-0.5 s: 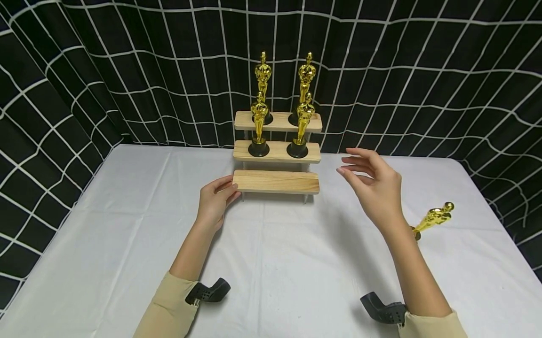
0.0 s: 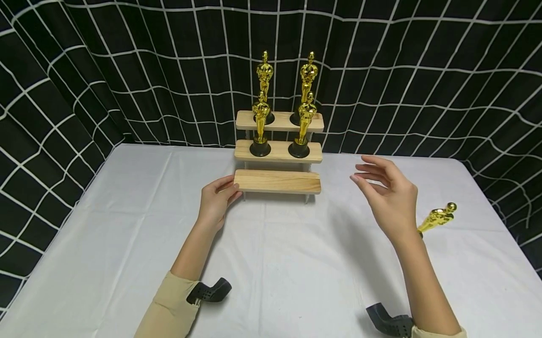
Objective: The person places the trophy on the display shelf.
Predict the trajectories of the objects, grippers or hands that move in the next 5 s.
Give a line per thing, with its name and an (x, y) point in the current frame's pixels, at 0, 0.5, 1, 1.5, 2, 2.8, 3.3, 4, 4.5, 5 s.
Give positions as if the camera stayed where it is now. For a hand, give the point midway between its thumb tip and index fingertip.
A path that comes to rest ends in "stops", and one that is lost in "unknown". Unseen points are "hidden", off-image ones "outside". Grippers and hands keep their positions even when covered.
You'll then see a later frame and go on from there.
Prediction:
gold statuette trophy with black base: (429, 223) (429, 223) (429, 223) (429, 223) (429, 223) (429, 223) (427, 224) (415, 214) (397, 201) (379, 192)
right hand: (361, 168) (386, 172) (412, 175) (434, 177) (434, 187) (434, 204) (435, 206) (424, 195) (406, 183) (389, 174)

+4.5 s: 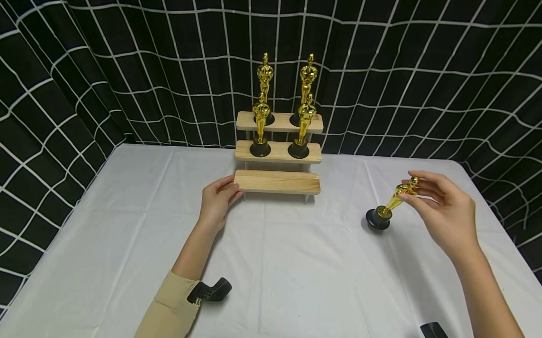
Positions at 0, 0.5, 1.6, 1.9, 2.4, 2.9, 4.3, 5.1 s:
gold statuette trophy with black base: (395, 201) (377, 192) (356, 182) (352, 179) (343, 176) (330, 172) (287, 164) (268, 159)
right hand: (404, 184) (387, 174) (367, 165) (363, 163) (354, 160) (341, 155) (298, 149) (279, 142)

